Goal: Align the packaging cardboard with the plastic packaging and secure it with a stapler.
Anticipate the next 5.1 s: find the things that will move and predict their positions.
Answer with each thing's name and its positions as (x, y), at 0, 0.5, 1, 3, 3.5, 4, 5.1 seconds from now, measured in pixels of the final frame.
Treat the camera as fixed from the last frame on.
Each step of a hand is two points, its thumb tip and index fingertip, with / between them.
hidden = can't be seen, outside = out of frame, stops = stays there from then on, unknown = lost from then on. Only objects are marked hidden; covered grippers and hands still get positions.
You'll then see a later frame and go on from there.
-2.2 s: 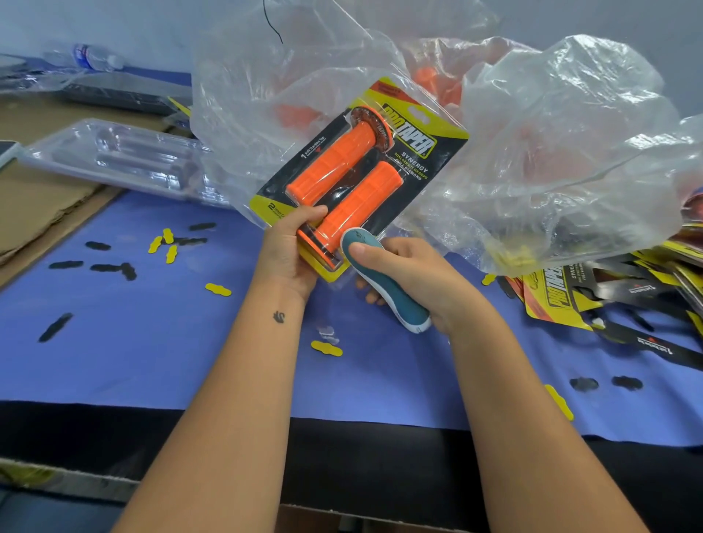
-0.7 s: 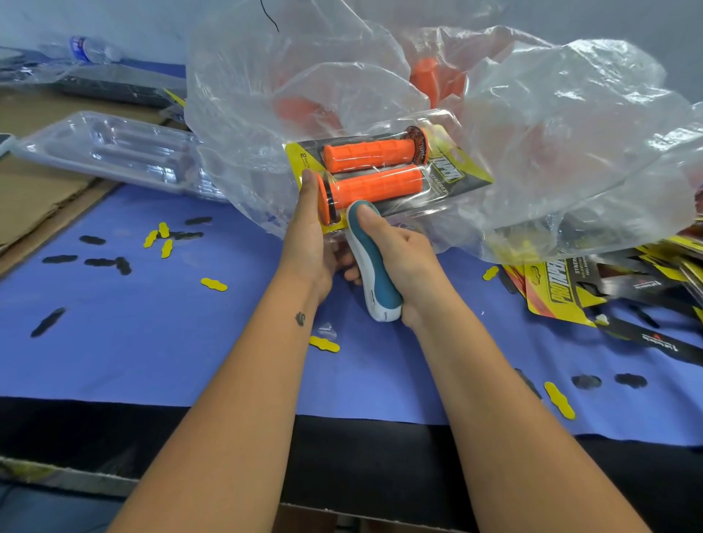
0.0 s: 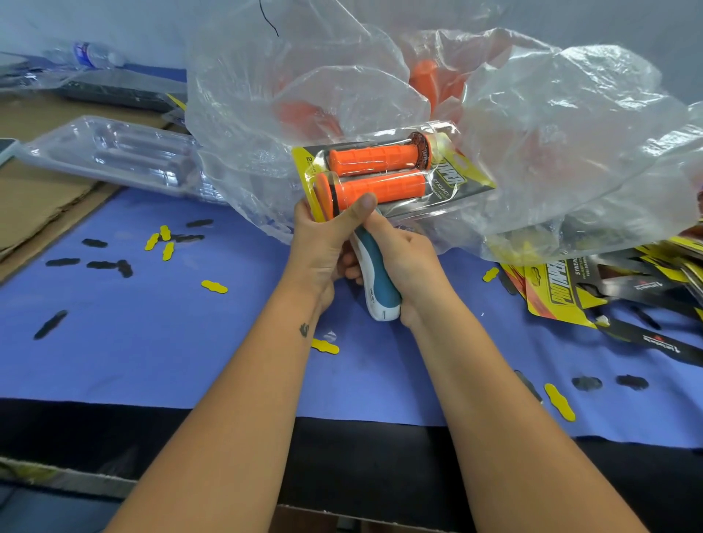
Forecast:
teal and white stapler: (375, 267) (375, 269) (386, 253) hidden (449, 232) (413, 237) (419, 231)
left hand: (378, 196)/(344, 200) (374, 197)/(344, 202) (343, 186)/(365, 221) unknown
right hand: (356, 206)/(350, 251) (354, 210)/(347, 249) (374, 198)/(350, 229) unknown

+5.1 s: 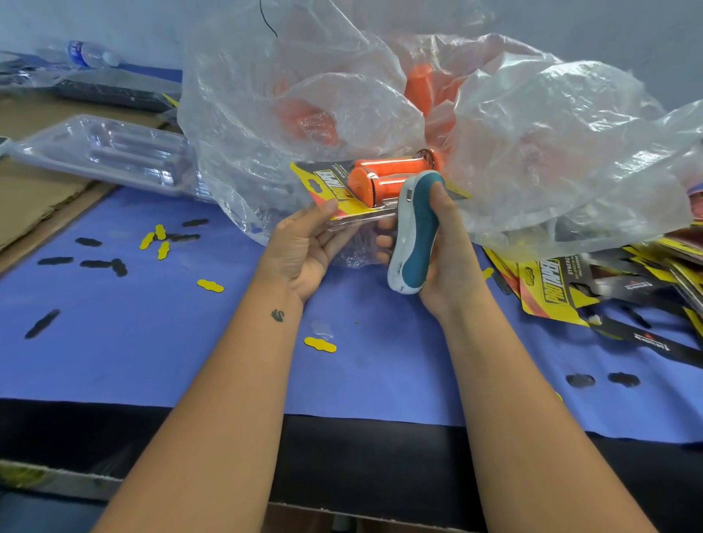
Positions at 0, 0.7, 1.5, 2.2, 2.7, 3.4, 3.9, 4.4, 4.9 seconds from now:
carded blister pack of orange grips: (377, 185) (380, 184) (384, 186) (388, 188) (387, 187) (387, 192) (389, 189) (383, 185) (372, 135)
teal and white stapler: (415, 232) (385, 267) (394, 251) (387, 243) (389, 247) (385, 254) (380, 256) (362, 280) (398, 253)
left hand: (337, 205)/(340, 196) (327, 198)/(327, 196) (342, 200)/(339, 207) (346, 200)/(345, 211) (337, 200)/(331, 208) (374, 187)/(354, 230) (367, 196)/(353, 231) (325, 203)/(329, 211) (305, 185)/(315, 167)
right hand: (426, 186)/(386, 203) (381, 227)/(348, 261) (392, 201)/(352, 225) (385, 192)/(347, 226) (382, 198)/(349, 226) (368, 202)/(344, 223) (358, 206)/(343, 240) (333, 256)/(325, 257) (382, 220)/(413, 198)

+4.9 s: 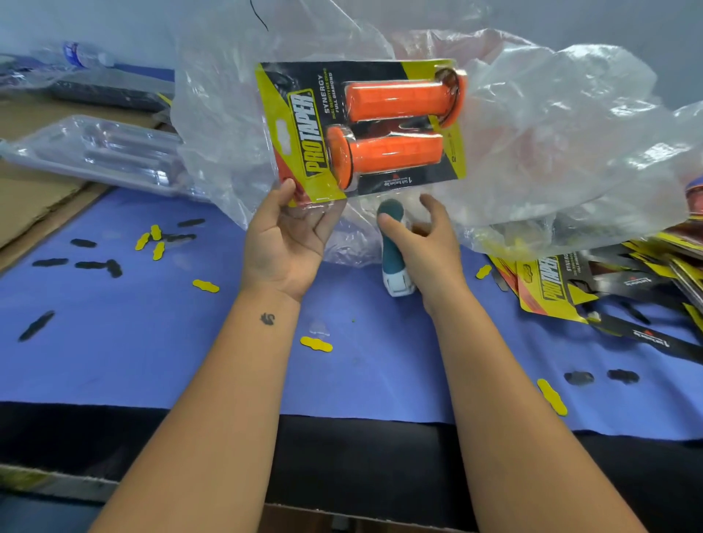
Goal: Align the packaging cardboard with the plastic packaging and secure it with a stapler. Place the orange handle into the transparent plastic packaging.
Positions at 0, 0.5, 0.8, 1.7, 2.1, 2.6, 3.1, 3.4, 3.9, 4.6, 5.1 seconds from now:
carded blister pack of orange grips: (362, 130) (431, 92) (447, 158) outside outside hidden hidden hidden hidden hidden hidden
teal and white stapler: (394, 251) (416, 247) stops
stack of clear plastic clamshells: (105, 155) (105, 155) (105, 155) (105, 155) (105, 155) (105, 155) (171, 153) (177, 161) (177, 185) (175, 189) (170, 204)
large clear plastic bag of grips: (242, 110) (242, 110) (242, 110) (242, 110) (242, 110) (242, 110) (322, 80) (327, 76) (315, 95) stops
left hand: (298, 182)/(309, 165) (344, 203)/(339, 172) (346, 198)/(361, 182) (610, 233)/(646, 243) (506, 225)/(541, 222) (220, 202)/(236, 184) (277, 212)/(279, 183) (266, 194)/(265, 206) (290, 219)/(278, 202) (280, 218)/(278, 197) (274, 203)/(249, 230)
right hand: (377, 217)/(409, 195) (447, 177)/(448, 181) (486, 190)/(508, 208) outside (521, 222)/(520, 197) (253, 245)/(248, 229) (332, 211)/(351, 162) (354, 200)/(361, 165) (312, 244)/(314, 223) (309, 259)/(318, 231) (287, 283)/(301, 237)

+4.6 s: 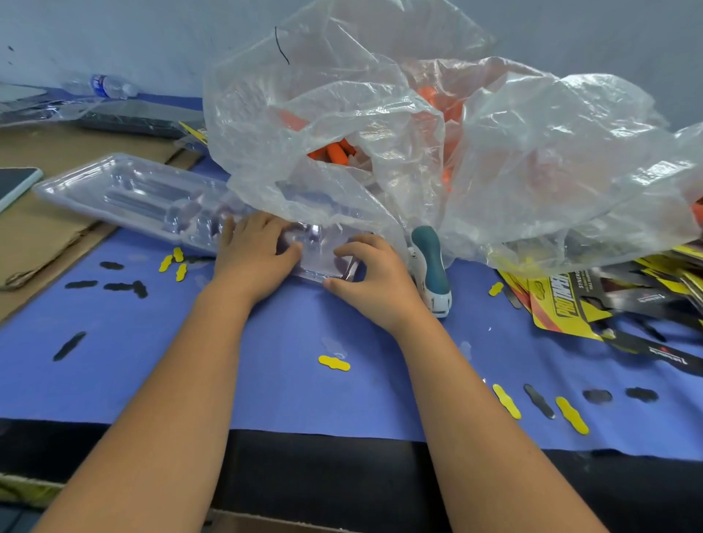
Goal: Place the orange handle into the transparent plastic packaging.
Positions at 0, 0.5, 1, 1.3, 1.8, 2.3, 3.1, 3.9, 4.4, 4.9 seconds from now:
stack of clear plastic clamshells: (203, 218) (196, 232) (171, 253) (164, 257) (166, 260) (166, 260) (167, 242) (152, 204) (156, 191) (156, 191)
single clear plastic clamshell: hidden hidden hidden (176, 227) (173, 217) (189, 169) (238, 151) (279, 197) (277, 198) (284, 189)
left hand: (297, 240)/(294, 220) (291, 226)/(267, 252) (283, 218)/(266, 247) (279, 205)/(260, 235) (261, 191)/(244, 230) (352, 211)/(337, 229) (317, 295)/(319, 229) (234, 239)/(221, 224) (277, 229)/(277, 213) (287, 209)/(286, 209)
right hand: (325, 280)/(332, 252) (305, 303)/(317, 259) (299, 305)/(315, 241) (295, 278)/(299, 252) (347, 242)/(347, 209) (374, 224)/(372, 235) (423, 209)/(420, 208) (422, 212)/(430, 219) (424, 216)/(429, 232) (420, 210)/(432, 215)

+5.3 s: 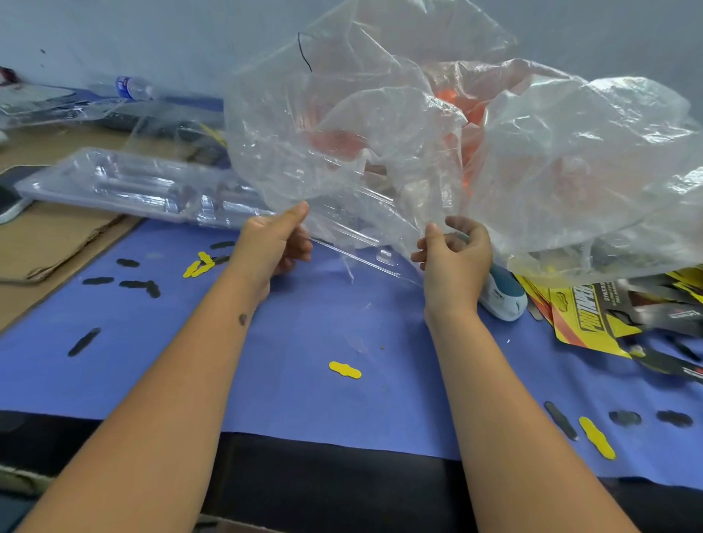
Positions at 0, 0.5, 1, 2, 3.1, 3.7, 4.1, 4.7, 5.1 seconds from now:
single clear plastic clamshell: (291, 198) (249, 255) (229, 282) (247, 296) (245, 278) (245, 278) (236, 264) (245, 253) (236, 259)
orange handle grip: hidden hidden hidden hidden (346, 158) (424, 193) (473, 199) (389, 209) (365, 238)
large clear plastic bag of grips: (351, 132) (351, 132) (351, 132) (362, 118) (368, 122) (387, 115) (373, 125) stops
left hand: (305, 204)/(304, 233) (355, 219)/(383, 243) (339, 230)/(341, 212) (330, 205)/(329, 189) (320, 192)/(330, 187) (353, 207)/(368, 197) (400, 268)/(391, 238) (271, 216)/(298, 202) (285, 226)/(310, 225)
right hand: (434, 226)/(447, 219) (399, 253)/(435, 211) (416, 222)/(410, 222) (323, 155)/(325, 157) (344, 159)/(341, 152) (440, 207)/(470, 181) (509, 214)/(520, 222) (425, 221)/(438, 238) (401, 236)/(411, 250)

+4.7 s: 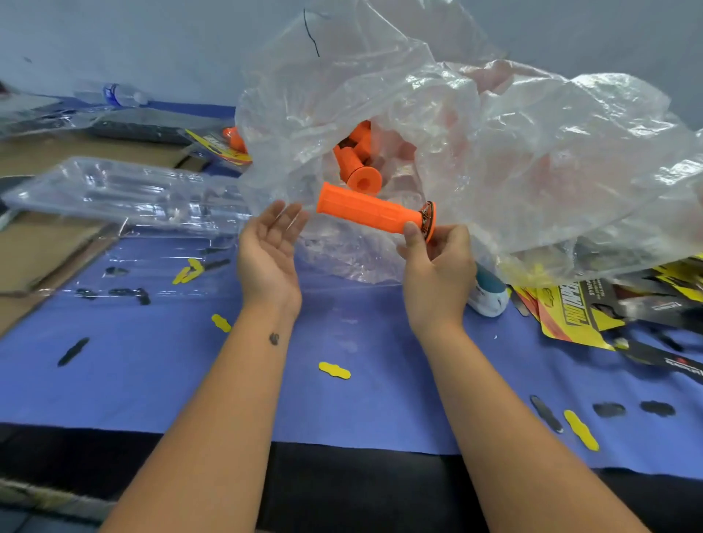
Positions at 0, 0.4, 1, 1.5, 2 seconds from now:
single clear plastic clamshell: (236, 258) (227, 265) (235, 266) (238, 275) (249, 270)
orange handle grip: (373, 212) (352, 240) (343, 263) (360, 261) (363, 277)
left hand: (257, 221)/(284, 207) (272, 231)/(297, 230) (318, 240)/(335, 237) (341, 249)/(339, 238) (365, 252)/(364, 252)
right hand: (410, 223)/(422, 239) (387, 238)/(398, 251) (380, 244)/(395, 270) (372, 258)/(385, 277) (457, 231)/(448, 233)

